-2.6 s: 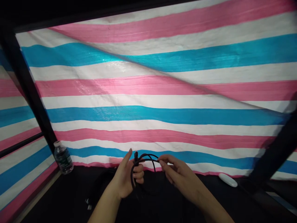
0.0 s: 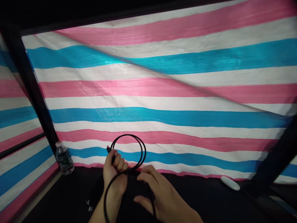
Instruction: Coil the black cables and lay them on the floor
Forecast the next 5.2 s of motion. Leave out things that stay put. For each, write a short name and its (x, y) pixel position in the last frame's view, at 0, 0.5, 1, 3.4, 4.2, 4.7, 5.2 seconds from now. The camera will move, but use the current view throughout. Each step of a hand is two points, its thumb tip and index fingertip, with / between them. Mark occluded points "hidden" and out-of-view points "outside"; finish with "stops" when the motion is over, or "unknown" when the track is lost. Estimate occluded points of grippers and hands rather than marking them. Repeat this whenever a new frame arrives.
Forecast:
black cable: (129, 158) (144, 160) (149, 176) (144, 169) (148, 164) (152, 175) (146, 169)
left hand: (116, 148)/(114, 157) (132, 152)/(126, 163) (139, 156)/(143, 174) (133, 150)/(130, 162) (132, 154)/(136, 159) (143, 159)/(146, 172) (143, 160)/(135, 171)
right hand: (136, 199)/(134, 187) (171, 168)/(164, 171) (159, 164)/(156, 168) unknown

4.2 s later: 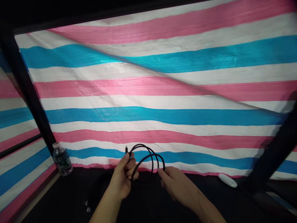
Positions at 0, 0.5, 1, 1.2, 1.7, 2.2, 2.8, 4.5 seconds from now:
black cable: (146, 164) (150, 174) (143, 168) (126, 154) (141, 157) (147, 175) (146, 173) (106, 180)
left hand: (130, 154)/(133, 159) (141, 159)/(144, 172) (141, 159)/(133, 170) (113, 147)/(113, 159) (127, 150)/(126, 161) (139, 156)/(147, 178) (142, 160)/(147, 177) unknown
right hand: (156, 166)/(164, 183) (165, 172)/(159, 151) (154, 170)/(156, 156) (152, 166)/(155, 168) (158, 153)/(153, 157) (157, 166)/(146, 162) (154, 168)/(143, 160) (115, 175)/(112, 170)

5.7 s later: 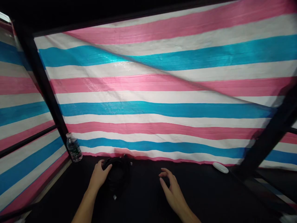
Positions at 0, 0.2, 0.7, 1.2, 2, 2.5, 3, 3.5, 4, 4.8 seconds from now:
black cable: (117, 170) (118, 170) (118, 170) (118, 170) (118, 170) (118, 170) (118, 170) (119, 171) (141, 172) (159, 173)
bunch of coiled black cables: (116, 178) (116, 178) (116, 178) (116, 178) (116, 178) (116, 178) (116, 178) (118, 176) (139, 177) (158, 178)
left hand: (110, 164)/(105, 162) (107, 162)/(104, 163) (109, 164)/(106, 164) (108, 160)/(105, 161) (106, 167)/(106, 169) (108, 161)/(104, 164) (109, 161)/(105, 163) (106, 166)/(105, 164) (131, 175)/(127, 172) (140, 188)/(142, 189)
right hand: (162, 179)/(162, 171) (164, 178)/(163, 172) (164, 179)/(165, 174) (164, 178)/(165, 174) (164, 178)/(164, 174) (164, 179)/(164, 174) (164, 179)/(164, 174) (164, 179)/(163, 175) (147, 204)/(146, 182) (159, 195)/(156, 182)

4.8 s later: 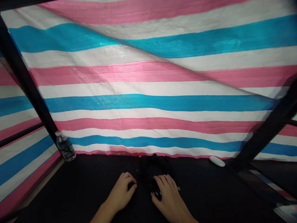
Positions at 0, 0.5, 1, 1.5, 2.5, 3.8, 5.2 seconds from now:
black cable: (155, 169) (157, 169) (155, 170) (156, 170) (200, 158) hidden (154, 171)
left hand: (136, 185)/(138, 187) (135, 187)/(137, 187) (134, 187)/(137, 187) (135, 187)/(137, 187) (138, 183)/(139, 178) (129, 187)/(134, 188) (88, 176)/(87, 179)
right hand: (156, 192)/(152, 178) (157, 181)/(155, 176) (156, 183)/(154, 179) (159, 178)/(158, 175) (202, 165)/(203, 164) (155, 186)/(147, 177) unknown

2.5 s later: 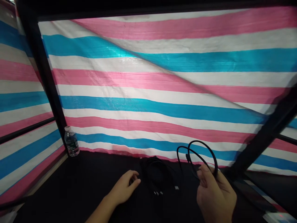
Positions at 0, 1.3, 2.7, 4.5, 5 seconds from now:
black cable: (199, 160) hidden (158, 165) (182, 148) (180, 148)
left hand: (140, 180)/(140, 176) (131, 183)/(135, 185) (99, 166)/(97, 170) (88, 155)/(92, 154) (97, 157)/(102, 155)
right hand: (200, 165)/(201, 165) (154, 186)/(147, 177) unknown

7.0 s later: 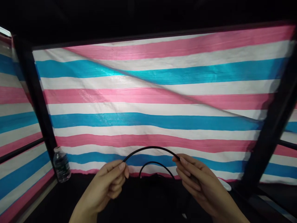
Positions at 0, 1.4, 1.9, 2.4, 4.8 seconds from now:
black cable: (152, 149) (164, 163) (163, 162) (154, 159) (153, 179)
left hand: (126, 163)/(126, 178) (149, 186)/(150, 178) (138, 174)/(137, 188) (139, 162)/(140, 165) outside
right hand: (179, 158)/(172, 161) (192, 153)/(189, 157) (190, 151)/(188, 156) (174, 149)/(169, 155) (156, 159)/(155, 171)

